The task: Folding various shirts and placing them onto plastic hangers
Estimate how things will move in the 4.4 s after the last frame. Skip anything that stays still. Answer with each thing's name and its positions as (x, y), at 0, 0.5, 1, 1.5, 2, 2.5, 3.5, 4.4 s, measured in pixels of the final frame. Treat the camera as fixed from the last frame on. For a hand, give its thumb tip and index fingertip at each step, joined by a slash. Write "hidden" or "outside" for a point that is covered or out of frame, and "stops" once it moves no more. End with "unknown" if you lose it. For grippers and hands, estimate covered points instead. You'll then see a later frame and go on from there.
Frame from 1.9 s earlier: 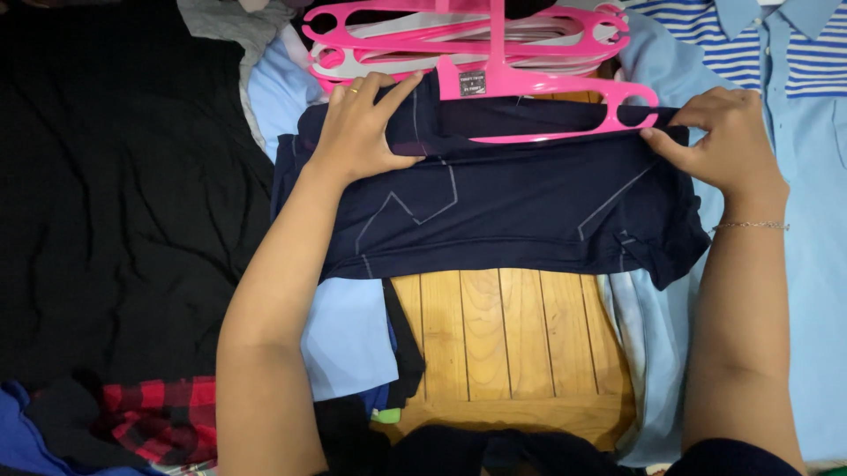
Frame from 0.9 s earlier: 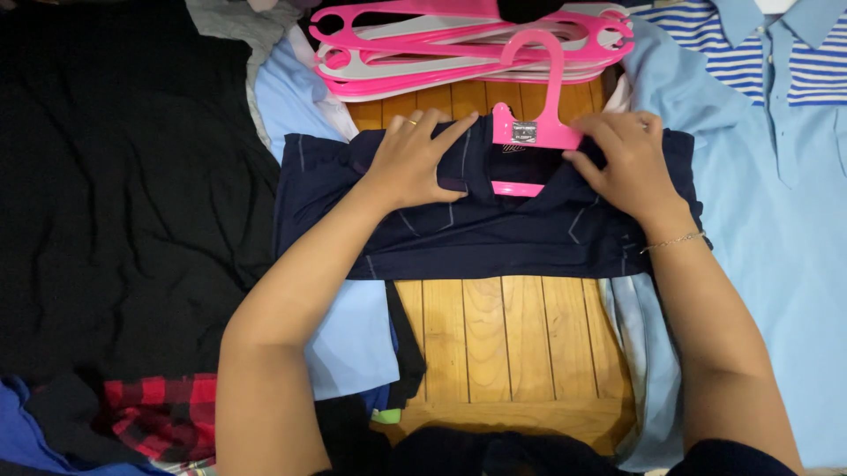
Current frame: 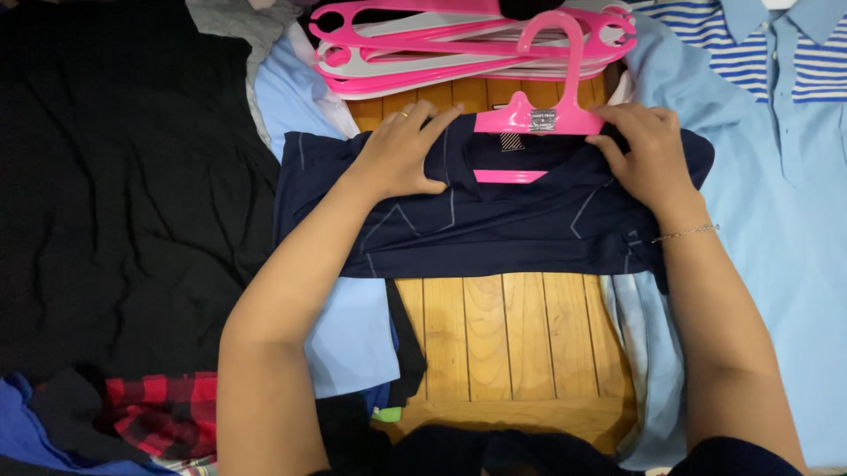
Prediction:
navy shirt with gray line pattern: (492, 219) (503, 182) (516, 174) (775, 186) outside outside (811, 116) (826, 151)
pink hanger with label: (559, 123) (532, 55) (560, 55) (826, 49) outside outside (837, 11) outside
left hand: (435, 187)/(459, 105) (415, 148)/(418, 65) (439, 150)/(444, 65) (646, 148)/(666, 63) (729, 93)/(753, 8) (755, 40)/outside (741, 38)/(740, 13) (846, 122)/outside
right hand: (592, 137)/(595, 111) (621, 176)/(640, 113) (642, 164)/(645, 141) outside outside outside outside outside

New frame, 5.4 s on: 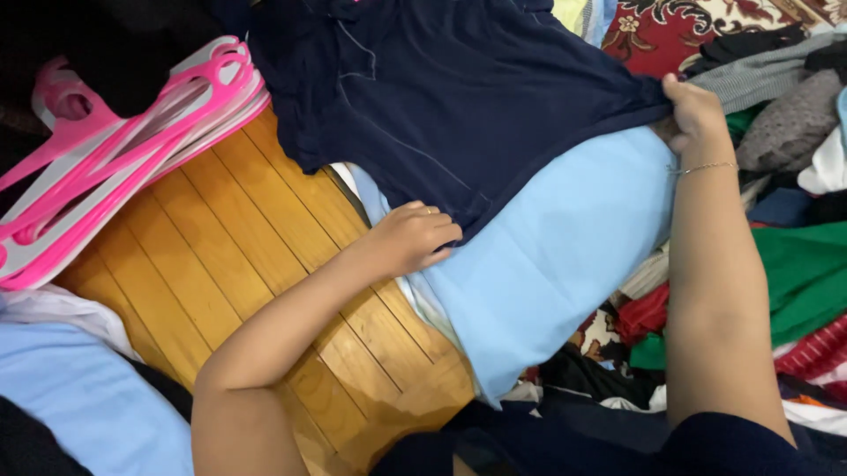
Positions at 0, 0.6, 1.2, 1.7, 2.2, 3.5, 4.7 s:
navy shirt with gray line pattern: (463, 99) (502, 178) (532, 199) (477, 196) (486, 160) (327, 197) outside
plain pink hanger: (93, 143) (93, 143) (93, 143) (93, 143) (93, 143) (93, 143) (130, 137)
left hand: (447, 247)/(452, 238) (452, 358)/(465, 344) (506, 420)/(531, 411) (431, 212)/(439, 192) (281, 131)/(242, 116) (273, 179)/(286, 160) (8, 277)/outside
right hand: (671, 76)/(661, 83) (751, 159)/(754, 124) (766, 158)/(777, 125) (606, 117)/(617, 99) (335, 208)/(322, 151) (316, 185)/(315, 174) (189, 135)/(168, 124)

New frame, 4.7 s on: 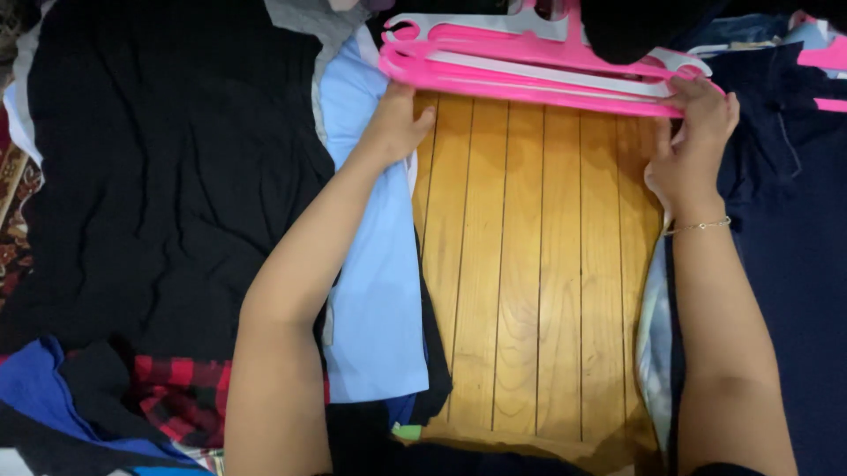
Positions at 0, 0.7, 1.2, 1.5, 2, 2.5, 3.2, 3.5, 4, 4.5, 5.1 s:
plain pink hanger: (543, 66) (531, 116) (474, 286) (518, 328) (544, 324) (557, 308) (587, 308) (580, 311) (524, 294) (514, 91) (520, 73)
left hand: (429, 111)/(425, 79) (409, 135)/(439, 101) (404, 84)/(421, 74) (405, 90)/(417, 77) (408, 94)/(420, 82) (411, 94)/(423, 83) (413, 101)/(427, 83) (414, 98)/(426, 85) (421, 105)/(430, 87) (399, 85)/(392, 58) (378, 80)/(359, 52)
right hand: (659, 119)/(662, 101) (662, 118)/(665, 77) (565, 184)/(557, 162) (565, 218)/(548, 206) (575, 210)/(563, 195) (591, 198)/(585, 179) (594, 204)/(586, 183) (583, 204)/(575, 185) (576, 195)/(568, 178) (605, 156)/(625, 113) (614, 143)/(621, 135)

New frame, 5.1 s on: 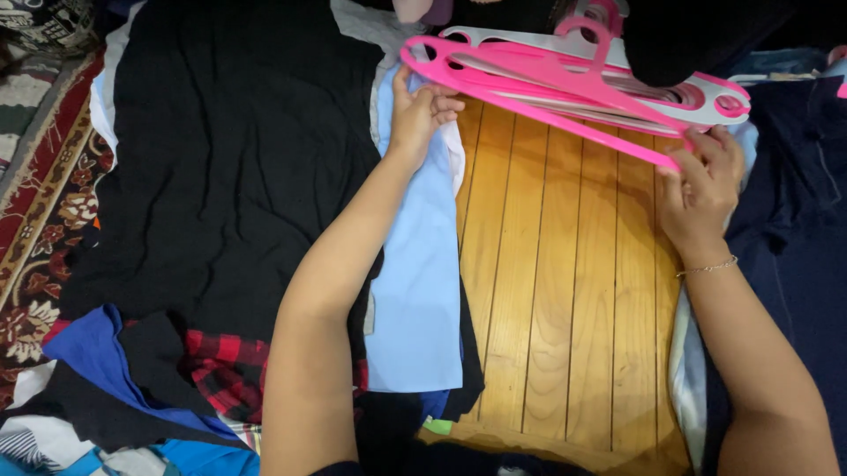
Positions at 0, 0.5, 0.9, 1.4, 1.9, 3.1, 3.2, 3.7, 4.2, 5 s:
plain pink hanger: (562, 90) (585, 79) (578, 67) stops
black shirt with plaid hem: (232, 178) (232, 178) (232, 178) (232, 178) (232, 178) (238, 251) (236, 251) (246, 238) (221, 237) (204, 256)
gray shirt: (371, 26) (371, 26) (371, 26) (371, 26) (371, 26) (272, 86) (267, 87) (349, 73) (327, 67) (241, 63)
left hand: (429, 89)/(412, 63) (430, 94)/(416, 60) (445, 109)/(446, 68) (258, 125)/(264, 100) (218, 163)/(214, 142) (249, 167)/(231, 152) (232, 163)/(224, 148) (168, 150)/(179, 138) (118, 141)/(138, 134) (277, 164)/(285, 150)
right hand: (663, 161)/(670, 154) (667, 154)/(677, 136) (609, 169)/(599, 151) (384, 146)/(374, 132) (316, 94)/(319, 47) (279, 145)/(256, 112) (288, 115)/(289, 113) (380, 64)/(417, 41) (311, 114)/(298, 79) (312, 230)/(276, 138)

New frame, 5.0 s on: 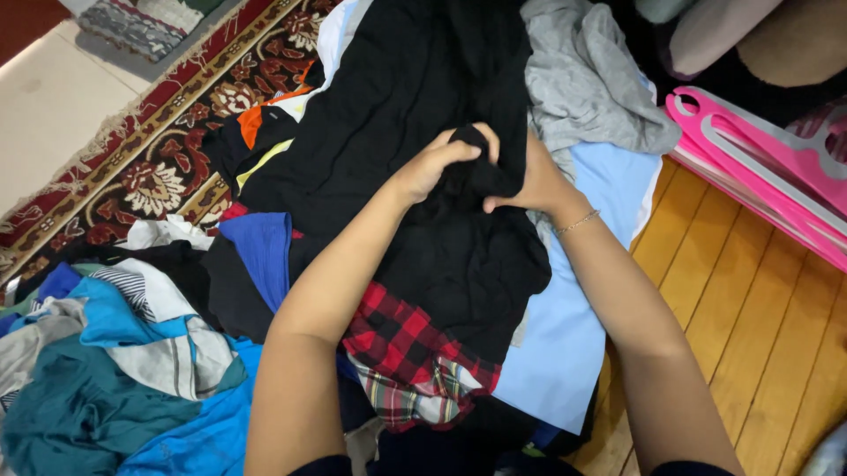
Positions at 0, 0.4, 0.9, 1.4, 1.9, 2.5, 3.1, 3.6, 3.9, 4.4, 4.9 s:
black shirt with plaid hem: (443, 218) (442, 220) (422, 213) (439, 218) (453, 202) (456, 206) (460, 197) (455, 194) (455, 196) (457, 203) (453, 222)
left hand: (494, 146)/(498, 134) (468, 123)/(471, 92) (394, 83)/(391, 55) (411, 95)/(409, 82) (398, 73)/(409, 78) (416, 89)/(395, 107) (327, 60)/(353, 53) (323, 61)/(349, 55) (323, 67)/(346, 60) (324, 63)/(343, 51) (365, 83)/(337, 54)
right hand: (484, 219)/(492, 119) (514, 156)/(520, 154) (444, 272)/(452, 256) (497, 201)/(496, 162) (593, 136)/(572, 120) (597, 128)/(575, 113) (602, 126)/(578, 111) (604, 124)/(578, 109) (605, 122)/(577, 106) (578, 165)/(552, 149) (590, 231)/(596, 206)

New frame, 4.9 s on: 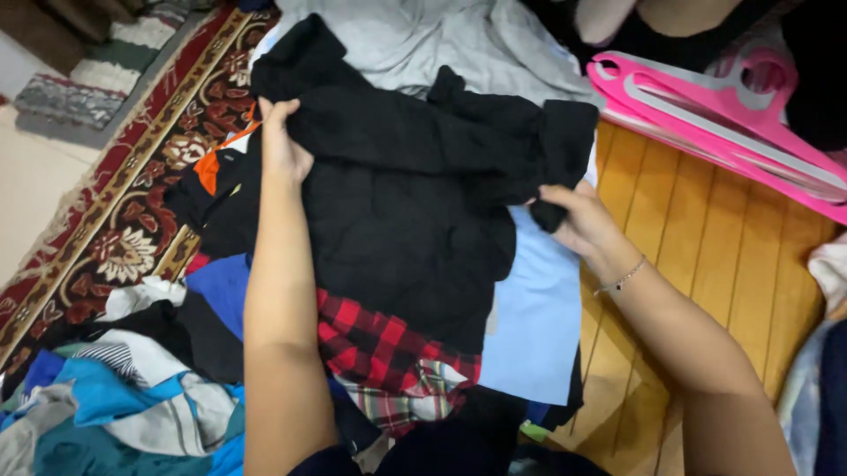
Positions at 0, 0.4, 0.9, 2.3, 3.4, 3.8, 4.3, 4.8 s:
black shirt with plaid hem: (410, 212) (419, 213) (513, 252) (649, 251) (703, 204) (704, 208) (679, 248) (679, 248)
left hand: (298, 96)/(267, 74) (371, 115)/(328, 79) (521, 148)/(509, 97) (536, 117)/(551, 61) (577, 62)/(592, 42) (528, 74)/(530, 64) (534, 139)/(539, 134) (588, 188)/(607, 151)
right hand: (539, 193)/(541, 168) (653, 212)/(656, 191) (785, 283)/(767, 262) outside outside outside outside (815, 264)/(816, 249)

